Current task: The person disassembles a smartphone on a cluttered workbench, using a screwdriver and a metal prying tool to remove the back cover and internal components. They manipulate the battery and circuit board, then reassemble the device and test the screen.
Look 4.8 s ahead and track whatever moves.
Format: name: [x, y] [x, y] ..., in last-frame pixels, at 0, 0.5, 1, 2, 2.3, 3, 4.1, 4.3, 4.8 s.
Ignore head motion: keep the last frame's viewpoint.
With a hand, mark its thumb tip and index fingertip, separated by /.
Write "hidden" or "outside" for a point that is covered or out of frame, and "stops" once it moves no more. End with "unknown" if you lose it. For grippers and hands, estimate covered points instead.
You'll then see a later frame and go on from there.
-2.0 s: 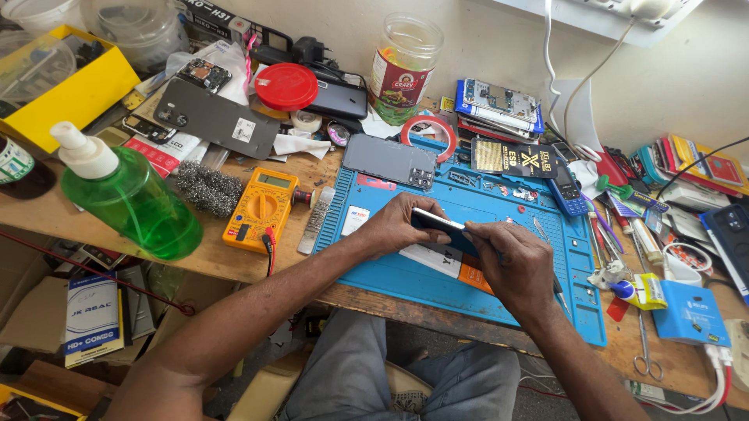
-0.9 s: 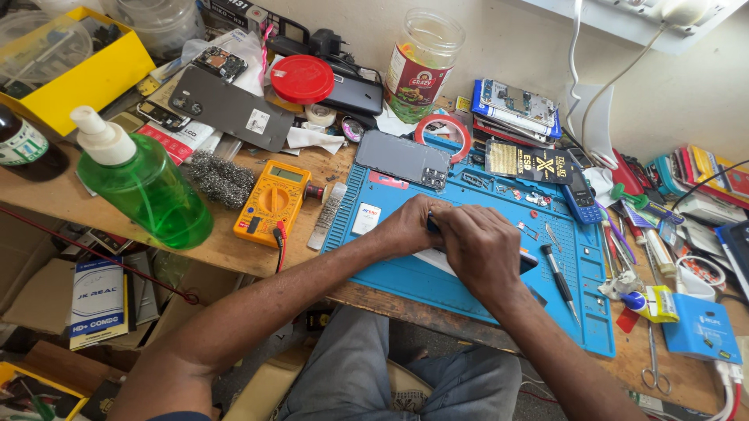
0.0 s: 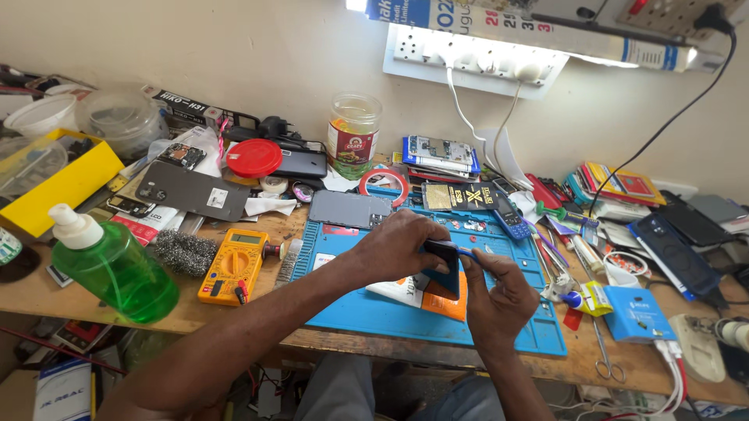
opened smartphone: [445, 264] [448, 271] [450, 271] [444, 274] [423, 268] [422, 272] stops
black and silver precision screwdriver: hidden hidden hidden [494, 283] [494, 278] [548, 277] [542, 292] [540, 291] [523, 286]
left hand: [445, 268]/[445, 247] [446, 273]/[444, 255] [450, 272]/[455, 252] [423, 289]/[433, 286] [396, 281]/[409, 259] [378, 304]/[392, 244] [378, 299]/[392, 239] stops
right hand: [464, 259]/[476, 253] [467, 265]/[477, 258] [470, 260]/[477, 253] [487, 286]/[486, 270] [498, 302]/[497, 284] [544, 299]/[561, 277] [541, 301]/[562, 278] [539, 304]/[558, 281] [523, 302]/[536, 276]

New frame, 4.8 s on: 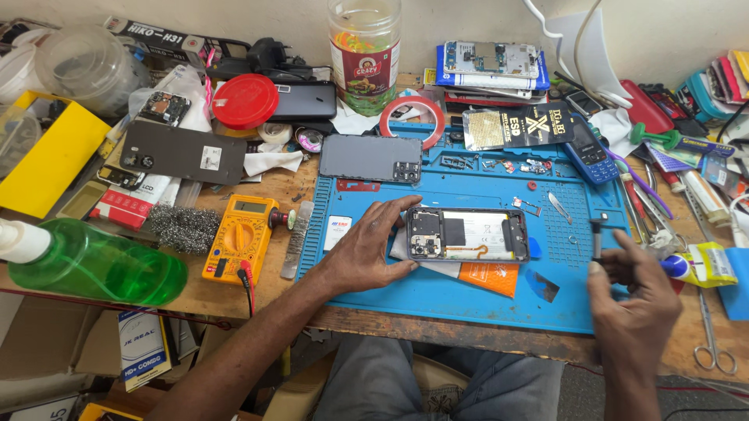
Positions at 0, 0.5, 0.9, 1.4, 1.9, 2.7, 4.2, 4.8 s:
opened smartphone: [467, 235] [478, 198] [498, 222] [488, 236] [493, 223] [508, 228] [481, 238] [483, 246]
black and silver precision screwdriver: [597, 248] hidden hidden hidden hidden [581, 281] stops
left hand: [413, 267]/[418, 198] [479, 214]/[480, 180] [524, 174]/[512, 142] [514, 207]/[505, 170] [519, 244]/[513, 153] [533, 278]/[527, 172] [481, 261]/[472, 177] [484, 270]/[476, 185]
right hand: [594, 265]/[617, 233] [508, 229]/[500, 203] [534, 195]/[537, 156] [513, 217]/[520, 171] [526, 227]/[525, 185] [532, 235]/[530, 214] [522, 284]/[524, 257] [532, 302]/[521, 266]

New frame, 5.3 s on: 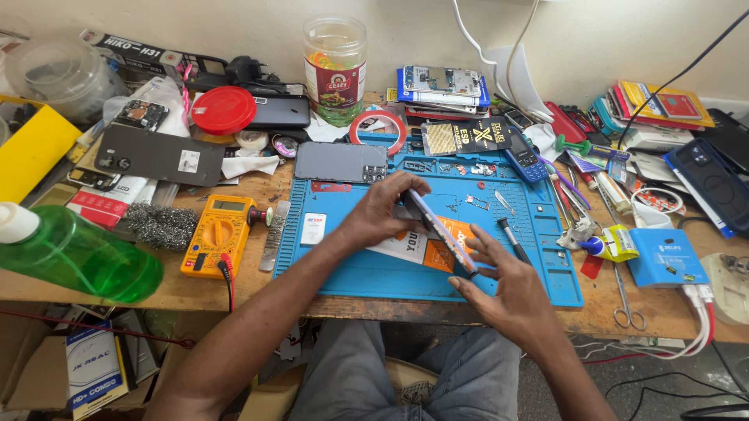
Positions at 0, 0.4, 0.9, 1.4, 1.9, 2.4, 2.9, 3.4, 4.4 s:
opened smartphone: [441, 232] [435, 232] [430, 238] [429, 237] [429, 235] [426, 238] [424, 237] [425, 236] [417, 235]
left hand: [426, 233]/[426, 194] [400, 238]/[394, 223] [382, 254]/[399, 184] [380, 255]/[396, 189] [380, 246]/[395, 185] [377, 203]/[387, 200] stops
right hand: [456, 279]/[474, 226] [479, 266]/[474, 215] [468, 279]/[469, 215] [470, 275]/[470, 213] [464, 273]/[465, 209] [463, 277]/[463, 211] [461, 275]/[463, 210] [458, 262]/[467, 199] [437, 271]/[470, 194]

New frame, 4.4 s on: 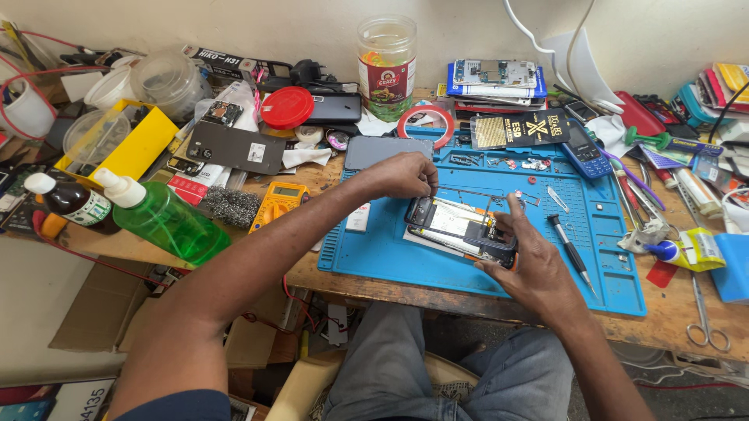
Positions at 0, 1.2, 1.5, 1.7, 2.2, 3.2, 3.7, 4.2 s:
black and silver precision screwdriver: [571, 251] [598, 247] [590, 228] [582, 235] [548, 227] [528, 218] [531, 203] [527, 197]
left hand: [424, 192]/[431, 194] [442, 238]/[460, 191] [441, 260]/[467, 195] [439, 260]/[464, 197] [435, 258]/[455, 188] [435, 263]/[455, 191] [523, 221]/[548, 175] [521, 233]/[549, 183]
right hand: [479, 266]/[518, 188] [593, 234]/[593, 210] [595, 225]/[633, 200] [563, 239]/[634, 212] [532, 238]/[578, 206] [515, 236]/[534, 192] [521, 217]/[535, 182] [522, 217]/[535, 179]

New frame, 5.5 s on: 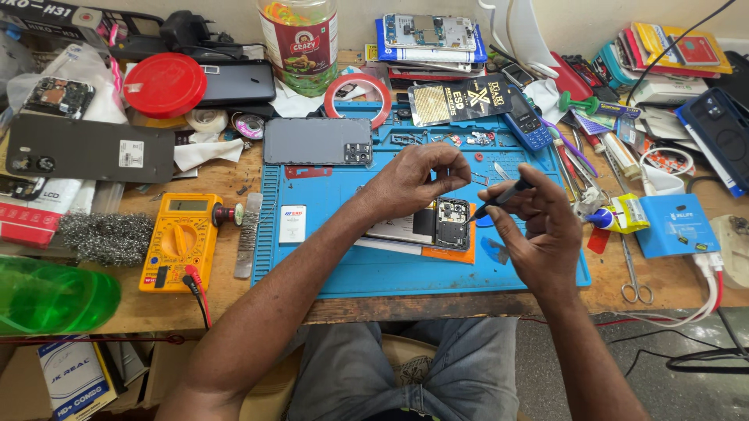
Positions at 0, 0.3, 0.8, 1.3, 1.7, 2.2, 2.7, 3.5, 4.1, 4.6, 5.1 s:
thin dark phone midframe: hidden hidden hidden hidden [419, 218] [433, 185] [442, 207] [420, 213] [426, 195] [430, 197] [434, 207]
black and silver precision screwdriver: [501, 199] [513, 183] [541, 171] [527, 219] [527, 223] [524, 238] stops
metal tweezers (prying tool): hidden hidden hidden hidden hidden hidden hidden hidden hidden [547, 269] [493, 280]
left hand: [465, 188]/[464, 179] [457, 195]/[456, 190] [450, 183]/[446, 183] [439, 193]/[436, 176] [397, 250]/[421, 182] [414, 228]/[426, 152] [421, 224]/[431, 160] [389, 241]/[424, 176] [392, 226]/[419, 159] [395, 228]/[421, 166] [408, 244]/[429, 176]
right hand: [490, 211]/[521, 167] [507, 190]/[555, 146] [523, 180]/[584, 140] [507, 224]/[514, 183] [502, 227]/[507, 195] [465, 235]/[460, 225] [485, 226]/[486, 208] [612, 204]/[611, 192] [589, 168]/[590, 147] [513, 262]/[518, 251] [470, 270]/[471, 256]

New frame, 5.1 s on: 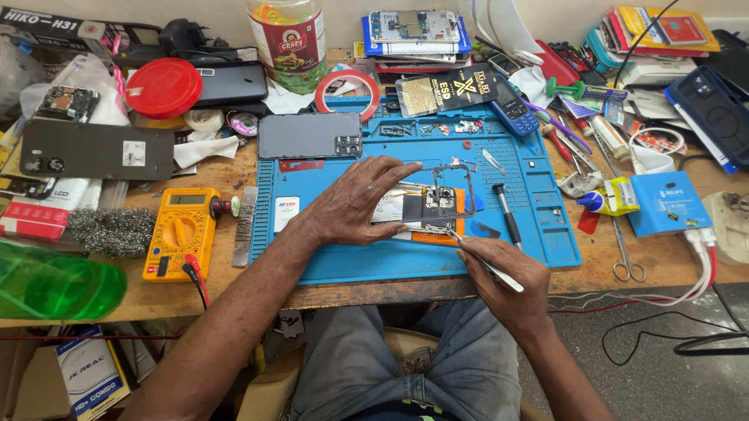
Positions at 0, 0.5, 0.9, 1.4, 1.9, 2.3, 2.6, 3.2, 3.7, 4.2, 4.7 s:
thin dark phone midframe: [427, 195] [427, 196] [426, 196] [428, 195] [430, 195] [429, 195] [428, 195] [421, 176] [414, 218] stops
black and silver precision screwdriver: [509, 218] [509, 218] [509, 218] [509, 218] [509, 218] [509, 218] [509, 218] [509, 218] [509, 218] [504, 202] [480, 152]
metal tweezers (prying tool): [486, 262] [483, 266] [478, 264] [460, 273] [448, 277] [449, 275] [452, 274] [517, 289] [560, 215] [527, 192] [527, 192]
left hand: [403, 232]/[420, 165] [398, 239]/[418, 162] [398, 238]/[417, 159] [402, 239]/[418, 159] [402, 238]/[419, 158] [402, 237]/[417, 158] [402, 237]/[418, 160] [407, 226]/[407, 149] [386, 261]/[410, 178] [401, 261]/[405, 185] [404, 249]/[408, 185]
right hand: [464, 254]/[464, 240] [459, 255]/[457, 240] [452, 254]/[454, 238] [441, 260]/[442, 244] [437, 268]/[437, 249] [437, 266]/[439, 247] [440, 263]/[440, 246] [493, 274]/[491, 276] [565, 186]/[537, 209] [503, 227]/[516, 213] [469, 188]/[509, 138]

